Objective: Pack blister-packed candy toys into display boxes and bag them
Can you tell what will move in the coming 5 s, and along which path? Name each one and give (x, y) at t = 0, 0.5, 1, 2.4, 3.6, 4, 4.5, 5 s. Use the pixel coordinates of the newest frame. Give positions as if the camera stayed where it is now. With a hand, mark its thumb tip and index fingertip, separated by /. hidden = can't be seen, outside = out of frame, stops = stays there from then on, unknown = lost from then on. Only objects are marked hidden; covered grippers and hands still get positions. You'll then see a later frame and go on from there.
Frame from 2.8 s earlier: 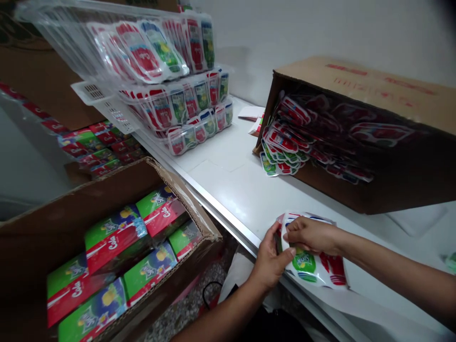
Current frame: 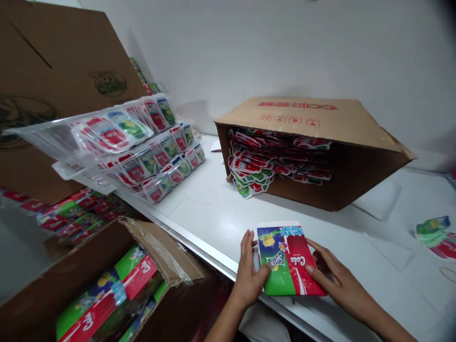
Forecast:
left hand: (269, 262)/(252, 232) (267, 241)/(267, 234) (270, 242)/(269, 234) (273, 239)/(272, 225) (278, 229)/(279, 230) stops
right hand: (310, 266)/(307, 241) (279, 250)/(269, 227) (275, 242)/(270, 227) (279, 236)/(272, 234) (292, 230)/(288, 231) (290, 228)/(287, 233) (300, 230)/(294, 228) (296, 228)/(294, 224)

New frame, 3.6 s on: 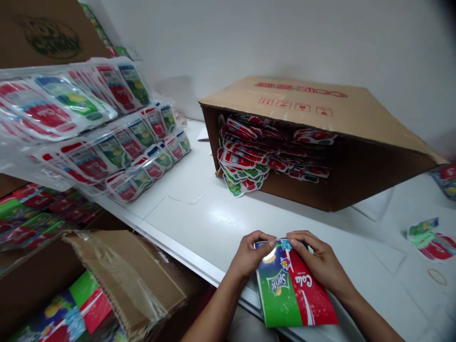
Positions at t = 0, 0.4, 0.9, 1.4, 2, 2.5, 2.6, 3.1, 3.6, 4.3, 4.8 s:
red and green Cola/Sprite display box: (293, 283) (292, 284) (293, 282) (294, 282) (307, 297) (312, 304) (312, 302) (329, 280) (327, 291) stops
left hand: (277, 243)/(277, 240) (277, 242)/(278, 239) (276, 242)/(277, 238) (277, 240)/(278, 240) (286, 271)/(278, 244) (279, 273)/(281, 248) (272, 269)/(280, 245) (284, 265)/(282, 235) (291, 246)/(279, 226) (293, 247)/(279, 226) (315, 254)/(299, 242)
right hand: (293, 241)/(287, 240) (291, 240)/(286, 244) (301, 241)/(293, 237) (296, 238)/(292, 231) (330, 259)/(311, 245) (342, 273)/(323, 258) (340, 270)/(322, 257) (377, 324)/(366, 265) (337, 257)/(320, 232) (332, 260)/(323, 232) (363, 263)/(332, 237)

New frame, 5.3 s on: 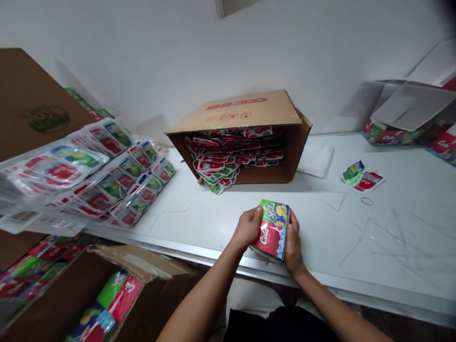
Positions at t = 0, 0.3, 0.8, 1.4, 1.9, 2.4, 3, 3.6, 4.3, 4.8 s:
red and green Cola/Sprite display box: (271, 231) (273, 231) (277, 232) (284, 230) (279, 233) (280, 237) stops
clear plastic bag: hidden hidden hidden (312, 156) (341, 149) (265, 167) (257, 201) (256, 183) (270, 192) (294, 216)
left hand: (264, 207)/(270, 217) (277, 207)/(272, 218) (285, 211)/(287, 215) (281, 208)/(280, 220) (281, 209)/(275, 206) (253, 188)/(251, 189) (243, 183)/(247, 194) (246, 191)/(238, 184) (253, 205)/(237, 187) (252, 257)/(255, 240)

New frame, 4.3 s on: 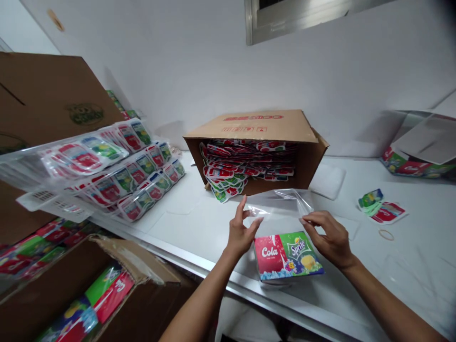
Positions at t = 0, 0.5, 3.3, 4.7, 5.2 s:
clear plastic bag: (279, 207) (304, 237) (287, 254) stops
left hand: (260, 219)/(246, 197) (253, 276)/(259, 256) unknown
right hand: (304, 223)/(303, 220) (327, 275)/(321, 274) (303, 284)/(293, 240) (340, 281)/(324, 231) (292, 279)/(299, 245)

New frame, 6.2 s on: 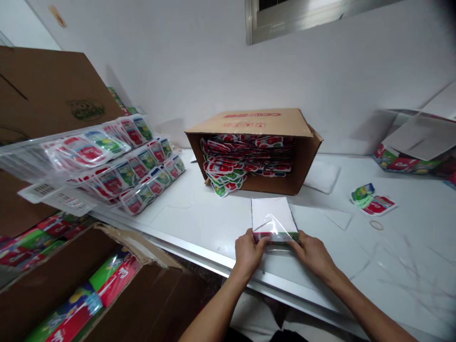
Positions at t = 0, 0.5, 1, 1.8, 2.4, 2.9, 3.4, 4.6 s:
clear plastic bag: (274, 226) (275, 223) (277, 242) (278, 245) (280, 249) (278, 245) (283, 249) (278, 236)
left hand: (266, 237)/(258, 238) (264, 230)/(256, 232) (253, 252)/(250, 250) (249, 275)/(257, 286) (254, 282)/(260, 294) (252, 277)/(258, 292) (242, 261)/(259, 256) (259, 269)/(271, 264)
right hand: (289, 240)/(292, 242) (294, 233)/(298, 238) (302, 256)/(296, 242) (253, 287)/(249, 287) (257, 302)/(258, 307) unknown

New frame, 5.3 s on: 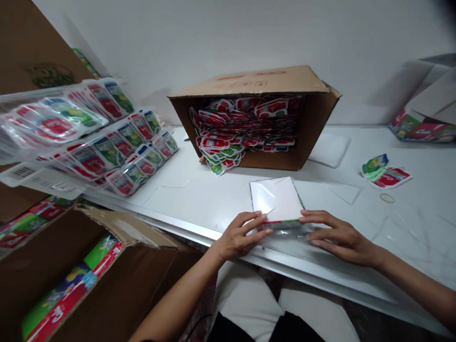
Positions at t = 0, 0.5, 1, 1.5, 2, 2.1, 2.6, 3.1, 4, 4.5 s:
red and green Cola/Sprite display box: (277, 203) (275, 202) (276, 204) (276, 204) (276, 205) (276, 205) (275, 204) (275, 204) (272, 199) (289, 219)
clear plastic bag: (279, 211) (276, 205) (276, 206) (276, 205) (276, 206) (276, 206) (275, 205) (275, 205) (272, 200) (290, 221)
left hand: (259, 241)/(271, 233) (258, 230)/(267, 221) (256, 223)/(262, 218) (257, 221)/(252, 209) (251, 215)/(252, 220) (248, 212)/(250, 215) (245, 203)/(244, 219) (247, 207)/(248, 214) (270, 190)/(256, 178) (272, 218)/(253, 192)
right hand: (318, 240)/(306, 240) (318, 224)/(306, 222) (317, 215)/(306, 218) (313, 210)/(304, 209) (306, 208)/(302, 209) (305, 208)/(301, 209) (302, 209)/(302, 221) (301, 208)/(302, 206) (270, 201)/(272, 184) (306, 209)/(289, 210)

